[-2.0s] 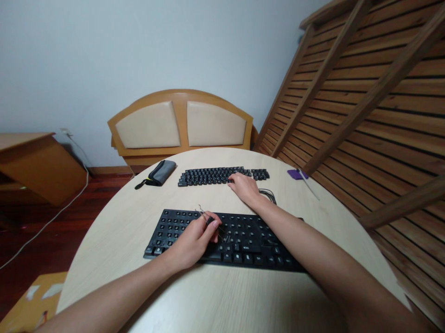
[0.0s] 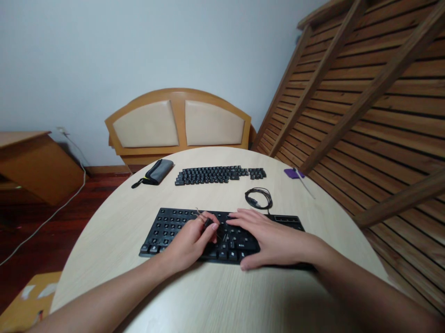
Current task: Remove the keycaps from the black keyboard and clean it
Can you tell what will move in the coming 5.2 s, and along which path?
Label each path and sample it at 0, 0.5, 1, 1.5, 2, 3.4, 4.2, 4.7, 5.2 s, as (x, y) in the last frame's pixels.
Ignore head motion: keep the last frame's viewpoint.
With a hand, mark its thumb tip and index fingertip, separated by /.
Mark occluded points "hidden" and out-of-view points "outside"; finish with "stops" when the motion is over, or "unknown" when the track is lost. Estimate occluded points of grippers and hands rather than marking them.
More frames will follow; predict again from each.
wire keycap puller: (207, 222) (211, 229) (210, 226) (205, 220) (206, 220) (207, 222) (211, 229) stops
black keycap: hidden hidden hidden (227, 239) (238, 188) (231, 181) stops
left hand: (216, 223)/(219, 227) (223, 237)/(221, 240) (218, 230)/(220, 235) (213, 217)/(215, 224) (216, 220)/(218, 226) (217, 221)/(219, 226) (221, 234)/(220, 237) (222, 236)/(221, 244) (218, 230)/(220, 237)
right hand: (243, 270)/(226, 224) (231, 271)/(223, 235) (227, 252)/(225, 244) (228, 242)/(225, 239) (239, 191)/(238, 189) (232, 197)/(231, 188) (236, 278)/(224, 232) (230, 263)/(223, 242) (228, 256)/(223, 248)

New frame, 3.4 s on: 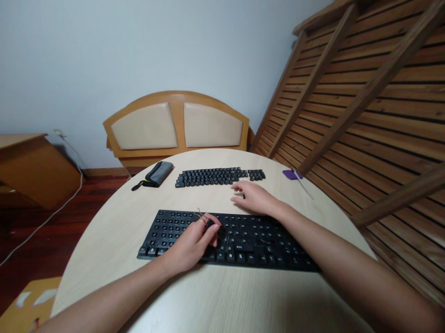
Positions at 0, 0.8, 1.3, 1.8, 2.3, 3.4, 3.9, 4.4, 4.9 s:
black keyboard: (227, 239) (221, 239) (220, 239) (220, 239) (220, 240) (220, 240) (220, 240) (220, 240) (215, 243)
wire keycap puller: (209, 223) (212, 230) (214, 232) (213, 229) (208, 222) stops
black keycap: hidden hidden hidden hidden (228, 244) (238, 182) stops
left hand: (218, 223)/(220, 227) (222, 235)/(222, 238) (223, 237)/(222, 245) (220, 231)/(221, 239) (215, 222)/(218, 230) (215, 217)/(218, 223) stops
right hand: (232, 199)/(231, 189) (238, 279)/(225, 234) (231, 264)/(224, 243) (230, 257)/(225, 249) (231, 249)/(226, 244) (239, 183)/(238, 182) (239, 184)/(236, 181) (247, 197)/(244, 191) (258, 270)/(242, 218)

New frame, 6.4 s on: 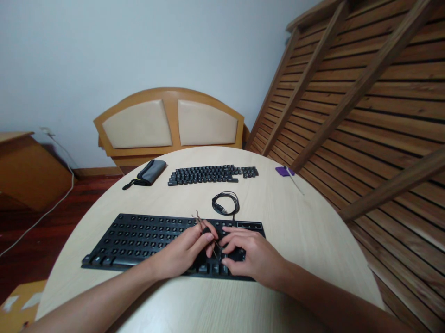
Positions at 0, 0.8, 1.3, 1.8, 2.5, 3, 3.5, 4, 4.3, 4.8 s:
black keycap: (222, 256) (248, 182) (241, 179) (241, 179) (240, 177) (239, 177) (238, 177) (238, 178) (237, 178) hidden
left hand: (213, 231)/(216, 238) (211, 222)/(216, 229) stops
right hand: (224, 262)/(224, 260) (248, 186)/(247, 184) (243, 181)/(242, 179) (242, 181)/(241, 179) (240, 181)/(238, 178) (239, 180)/(237, 178) (239, 181)/(238, 178) (238, 181)/(237, 176) (236, 181)/(234, 178) (236, 180)/(233, 177)

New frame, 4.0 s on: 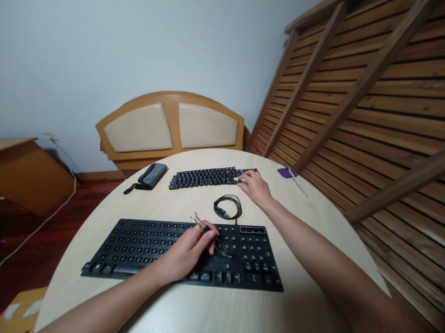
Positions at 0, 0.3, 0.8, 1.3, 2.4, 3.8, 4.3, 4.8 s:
black keyboard: (186, 251) (186, 251) (186, 251) (186, 251) (186, 251) (171, 248) stops
wire keycap puller: (207, 229) (206, 230) (206, 230) (207, 230) (207, 229) (211, 241) (207, 237) (211, 242)
left hand: (214, 228)/(218, 236) (214, 228)/(218, 236) (214, 229)/(218, 236) (214, 228)/(219, 237) (214, 228)/(218, 236) (220, 245)/(222, 249) (215, 238)/(217, 243) (220, 244)/(222, 253)
right hand: (240, 184)/(238, 179) (238, 184)/(235, 180) (237, 183)/(234, 180) (236, 183)/(233, 181) (239, 182)/(238, 177) (231, 270)/(232, 264) stops

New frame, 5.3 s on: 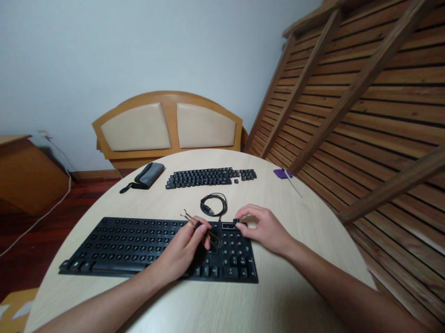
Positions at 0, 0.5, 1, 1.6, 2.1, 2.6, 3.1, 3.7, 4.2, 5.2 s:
wire keycap puller: (199, 226) (202, 227) (205, 226) (216, 239) stops
black keycap: (236, 221) (246, 183) stops
left hand: (207, 224)/(211, 229) (209, 224)/(213, 232) (212, 223)/(215, 232) (227, 242)/(226, 250) (227, 247)/(222, 261) (226, 245)/(227, 253) (224, 242)/(225, 252) (224, 238)/(224, 250) (225, 242)/(225, 249) (223, 241)/(225, 253)
right hand: (238, 225)/(237, 223) (247, 185)/(246, 183) (247, 186)/(247, 177) (237, 263)/(237, 254) (238, 274)/(236, 260) (234, 269)/(234, 261) (235, 264)/(236, 260) (235, 264)/(236, 260) (239, 265)/(234, 263) (235, 266)/(235, 262)

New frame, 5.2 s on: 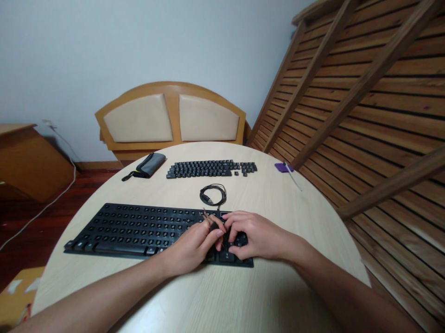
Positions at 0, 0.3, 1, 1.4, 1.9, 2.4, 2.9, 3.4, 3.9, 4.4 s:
wire keycap puller: (213, 226) (212, 224) (209, 218) (209, 218) (209, 218) (211, 219) (216, 231) (219, 234) (218, 231) (214, 223)
black keycap: hidden (226, 246) (248, 203) (251, 175) stops
black keycap: hidden hidden hidden hidden hidden hidden hidden hidden (234, 247) (237, 238)
left hand: (221, 227)/(222, 239) (220, 226)/(221, 238) (216, 215)/(219, 222) (217, 216)/(221, 224) (219, 216)/(222, 225) (219, 218)/(223, 225) (225, 234)/(226, 239) (230, 241)/(228, 257) (227, 236)/(229, 247) (221, 223)/(225, 229)
right hand: (232, 251)/(232, 248) (232, 250)/(234, 248) (250, 205)/(249, 203) (254, 180)/(253, 178) (251, 176)/(251, 173) (254, 182)/(253, 174) (244, 260)/(239, 244) (243, 260)/(241, 248) (239, 253)/(239, 250) (244, 246)/(246, 243)

